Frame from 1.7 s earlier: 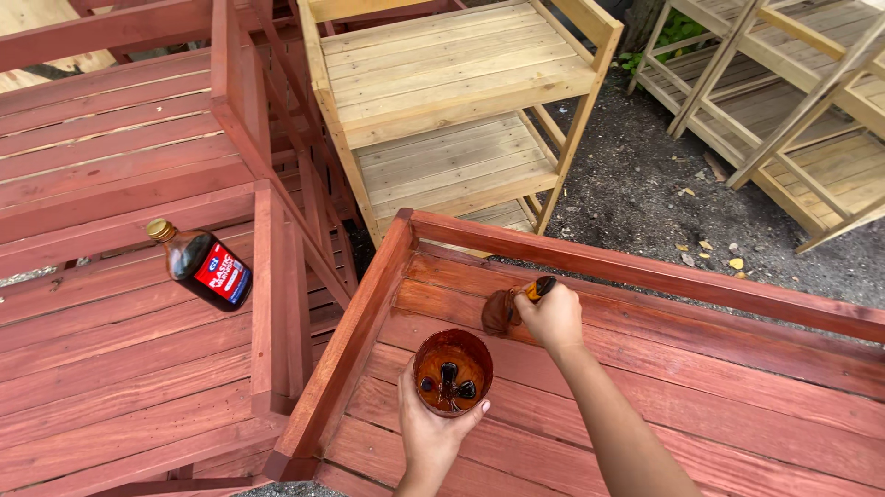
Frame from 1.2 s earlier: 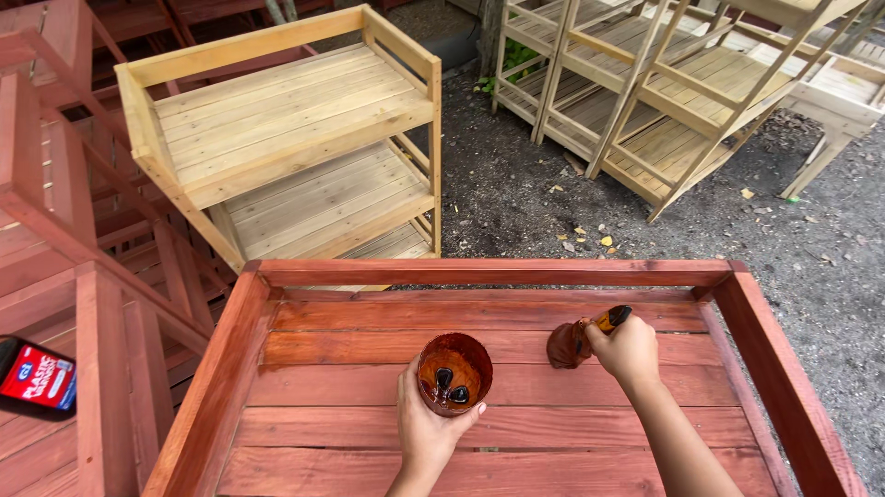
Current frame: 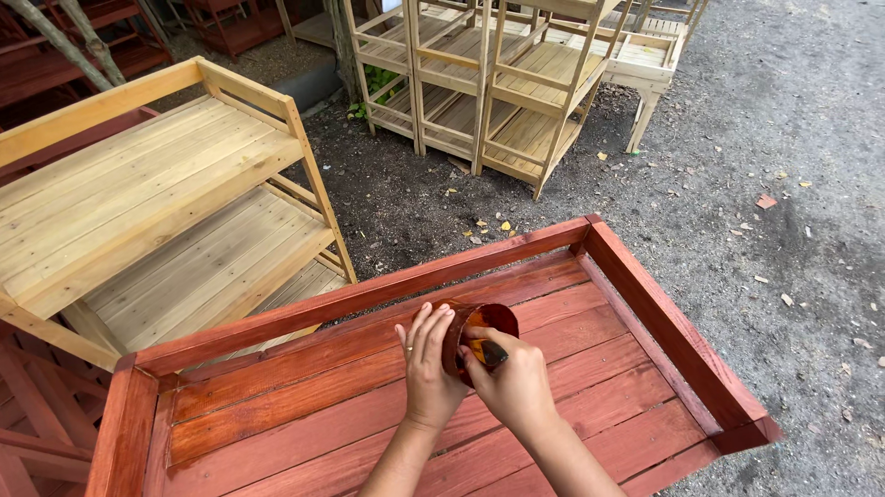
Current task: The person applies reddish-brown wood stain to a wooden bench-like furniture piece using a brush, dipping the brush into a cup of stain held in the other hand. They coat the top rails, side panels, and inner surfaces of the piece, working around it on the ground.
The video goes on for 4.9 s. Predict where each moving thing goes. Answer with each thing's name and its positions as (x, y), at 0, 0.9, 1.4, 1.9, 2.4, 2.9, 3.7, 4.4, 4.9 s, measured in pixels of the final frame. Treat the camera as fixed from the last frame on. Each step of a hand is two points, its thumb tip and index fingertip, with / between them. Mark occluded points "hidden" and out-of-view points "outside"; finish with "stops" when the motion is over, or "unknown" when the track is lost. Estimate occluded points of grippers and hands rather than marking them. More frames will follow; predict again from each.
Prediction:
plastic cup of wood stain: (467, 340) (423, 361) (341, 387) (343, 397) (268, 452) (373, 394) (427, 356) (430, 349) (441, 352)
cloth-wrapped brush with orange and black handle: (484, 351) (562, 307) (432, 337) (503, 322) (323, 374) (551, 299) (544, 313) (524, 345) (570, 317)
left hand: (463, 350)/(450, 313) (451, 388)/(391, 347) (385, 397)/(311, 387) (385, 410)/(313, 396) (318, 453)/(241, 450) (409, 410)/(343, 386) (465, 371)/(402, 349) (464, 372)/(396, 339) (474, 375)/(408, 337)
right hand: (467, 353)/(473, 331) (567, 298)/(566, 301) (435, 329)/(439, 327) (504, 311)/(506, 311) (323, 367)/(330, 364) (554, 296)/(561, 288) (542, 330)/(537, 315) (529, 365)/(520, 349) (568, 332)/(567, 314)

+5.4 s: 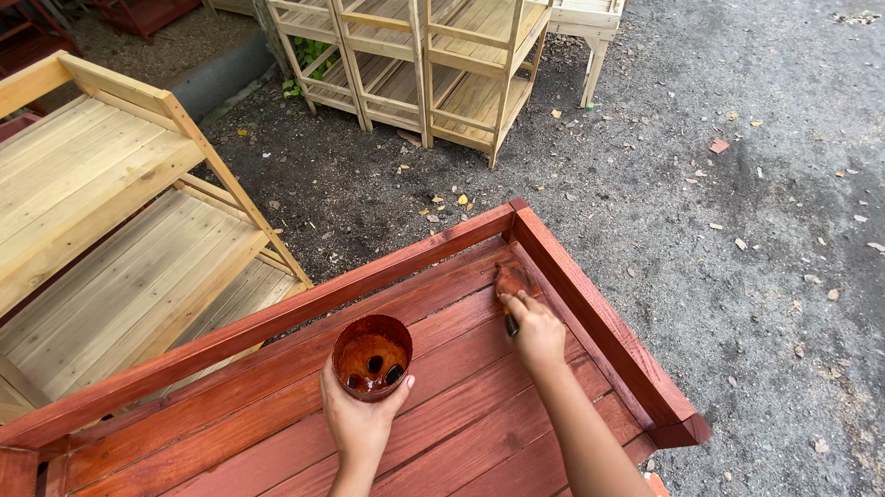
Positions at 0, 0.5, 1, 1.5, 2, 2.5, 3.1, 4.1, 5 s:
plastic cup of wood stain: (372, 358) (291, 415) outside outside outside (307, 450) (402, 383) (302, 416) (248, 441)
cloth-wrapped brush with orange and black handle: (512, 297) (441, 330) (304, 398) (161, 438) (220, 406) (386, 326) (521, 261) (336, 414) (366, 355)
left hand: (411, 376)/(340, 349) (337, 420)/(263, 412) outside outside outside (352, 452)/(265, 457) (438, 399)/(362, 377) (317, 419)/(294, 403) (287, 462)/(197, 451)
right hand: (512, 319)/(505, 294) (440, 357)/(439, 344) (301, 425)/(300, 414) (148, 435)/(154, 427) (217, 396)/(229, 387) (385, 315)/(397, 309) (515, 257)/(528, 253) (322, 419)/(327, 396) (370, 345)/(370, 341)

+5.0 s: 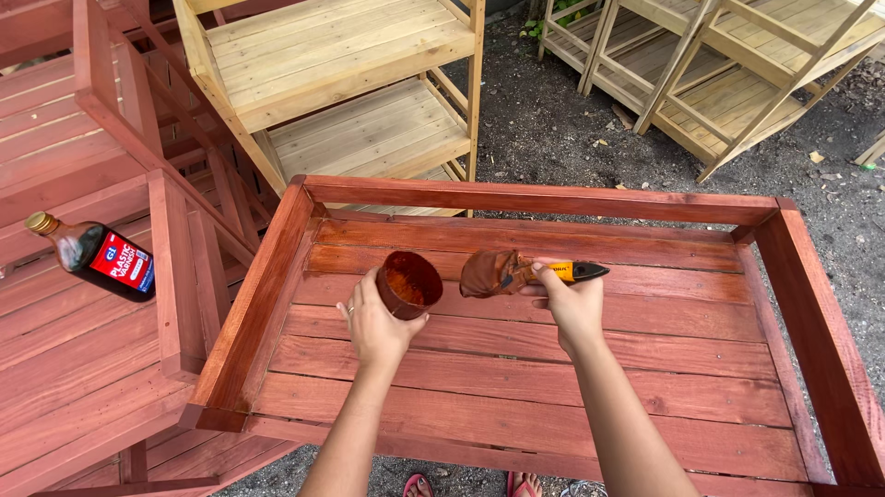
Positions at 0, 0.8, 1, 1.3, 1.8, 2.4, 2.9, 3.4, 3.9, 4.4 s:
plastic cup of wood stain: (408, 284) (405, 311) (414, 311) (389, 319) (399, 307) (327, 339) (333, 336) (319, 358) (328, 350) (317, 371)
cloth-wrapped brush with orange and black handle: (528, 273) (616, 293) (671, 307) (503, 277) (645, 297) (413, 292) (542, 301) (392, 276) (479, 289) (354, 286)
left hand: (425, 318)/(376, 269) (429, 338)/(371, 298) (440, 337)/(383, 297) (416, 345)/(355, 308) (428, 329)/(368, 296) (363, 357)/(287, 335) (370, 353)/(296, 333) (358, 370)/(280, 356) (361, 368)/(288, 349) (354, 386)/(274, 370)
right hand: (538, 266)/(536, 264) (621, 285)/(625, 292) (680, 298)/(679, 300) (509, 272)/(511, 277) (648, 293)/(658, 294) (416, 285)/(419, 283) (543, 297)/(553, 301) (394, 271)/(400, 270) (482, 284)/(485, 282) (356, 281)/(364, 275)

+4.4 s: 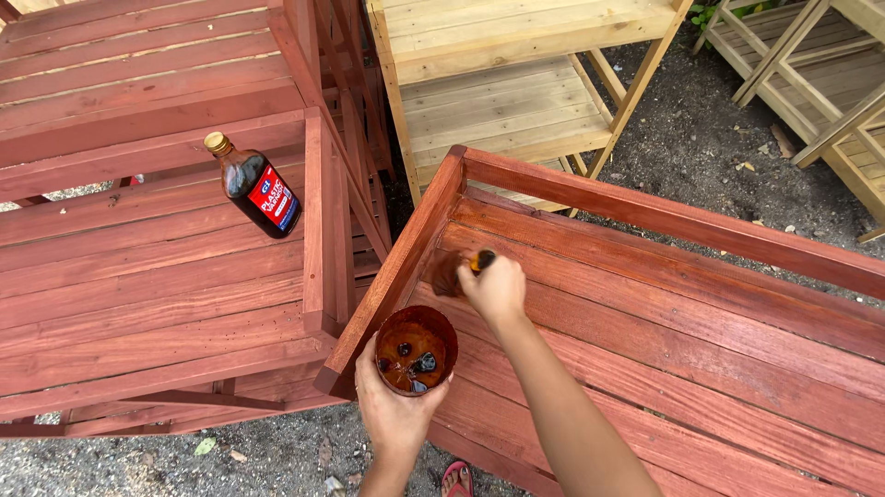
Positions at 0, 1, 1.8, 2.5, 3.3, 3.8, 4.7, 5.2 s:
plastic cup of wood stain: (415, 351) (415, 347) (485, 344) (637, 352) (682, 353) (745, 355) (633, 322) (589, 319)
cloth-wrapped brush with orange and black handle: (460, 269) (463, 240) (551, 280) (836, 399) (752, 380) (840, 405) (850, 414) (841, 413)
left hand: (448, 377)/(375, 337) (452, 369)/(377, 334) (512, 375)/(448, 322) (640, 392)/(610, 314) (673, 377)/(713, 330) (714, 372)/(769, 320) (635, 361)/(609, 287) (597, 360)/(563, 288)
right hand: (465, 264)/(473, 260) (464, 229)/(478, 244) (555, 271)/(576, 284) (836, 388)/(854, 401) (733, 374)/(751, 365) (826, 390)/(825, 380) (844, 424)/(854, 415) (820, 421)/(828, 401)

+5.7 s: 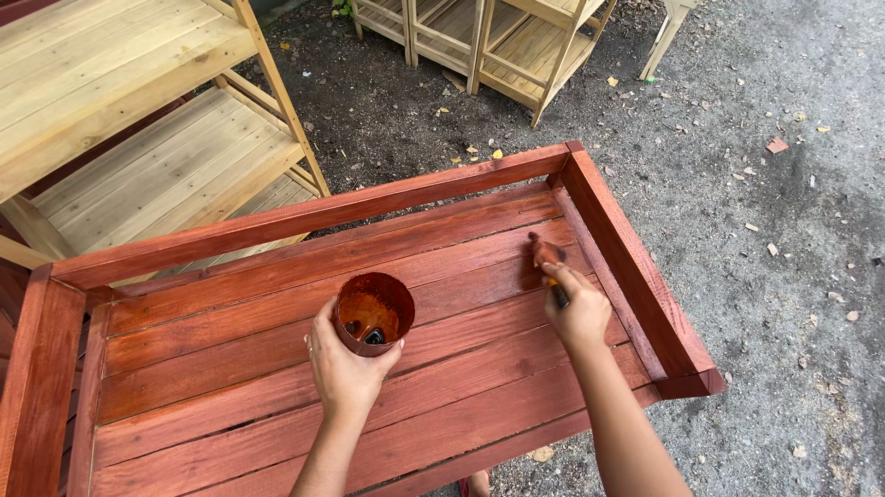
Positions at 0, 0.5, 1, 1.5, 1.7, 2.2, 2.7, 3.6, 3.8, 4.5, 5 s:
plastic cup of wood stain: (373, 313) (406, 318) (428, 314) (423, 315) (414, 315) (332, 337) (271, 344) (218, 388) (248, 365) (244, 378) (161, 456)
cloth-wrapped brush with orange and black handle: (550, 269) (565, 258) (573, 262) (567, 270) (523, 293) (478, 308) (431, 301) (314, 316) (399, 293) (426, 300) (217, 351)
left hand: (401, 341)/(333, 299) (428, 347)/(368, 300) (448, 344)/(394, 294) (444, 345)/(388, 295) (436, 342)/(380, 293) (366, 357)/(295, 329) (314, 360)/(228, 346) (269, 396)/(171, 396) (295, 375)/(202, 370) (290, 390)/(198, 386) (219, 460)/(104, 477)
right hand: (549, 281)/(546, 264) (554, 275)/(556, 253) (565, 275)/(567, 258) (557, 284)/(562, 267) (523, 312)/(525, 290) (472, 334)/(469, 305) (431, 300)/(429, 294) (318, 320)/(315, 314) (401, 289)/(400, 286) (412, 323)/(423, 310) (207, 346)/(209, 339)

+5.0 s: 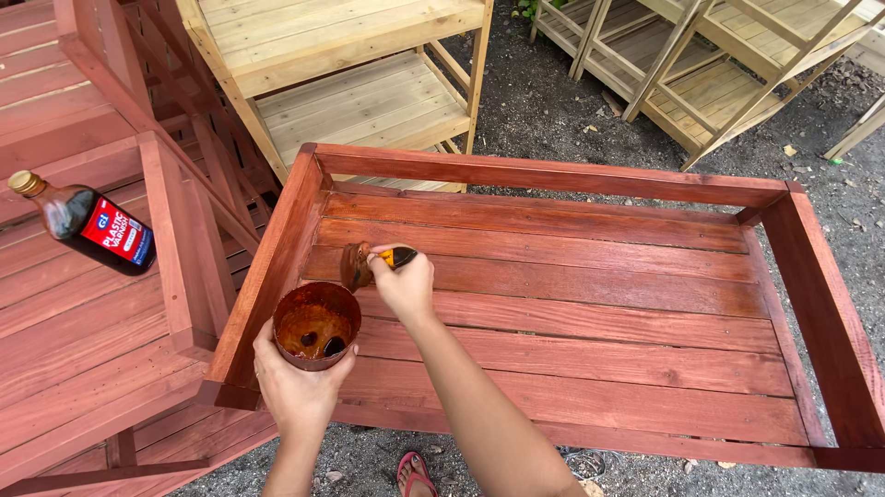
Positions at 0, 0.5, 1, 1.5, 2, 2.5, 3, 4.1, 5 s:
plastic cup of wood stain: (317, 324) (381, 315) (523, 295) (572, 297) (524, 297) (502, 290) (508, 291) (504, 256) (475, 290)
cloth-wrapped brush with orange and black handle: (373, 261) (472, 260) (634, 279) (734, 276) (622, 287) (648, 279) (571, 308) (614, 282) (686, 342)
left hand: (353, 348)/(277, 321) (410, 340)/(344, 305) (541, 325)/(493, 273) (584, 328)/(546, 269) (543, 329)/(493, 270) (510, 324)/(474, 260) (513, 310)/(503, 260) (505, 294)/(494, 230) (489, 321)/(447, 266)
right hand: (369, 254)/(370, 249) (476, 250)/(480, 247) (643, 273)/(645, 276) (726, 280)/(737, 283) (602, 301)/(609, 289) (656, 283)/(655, 269) (559, 308)/(560, 290) (630, 279)/(624, 277) (679, 349)/(683, 337)

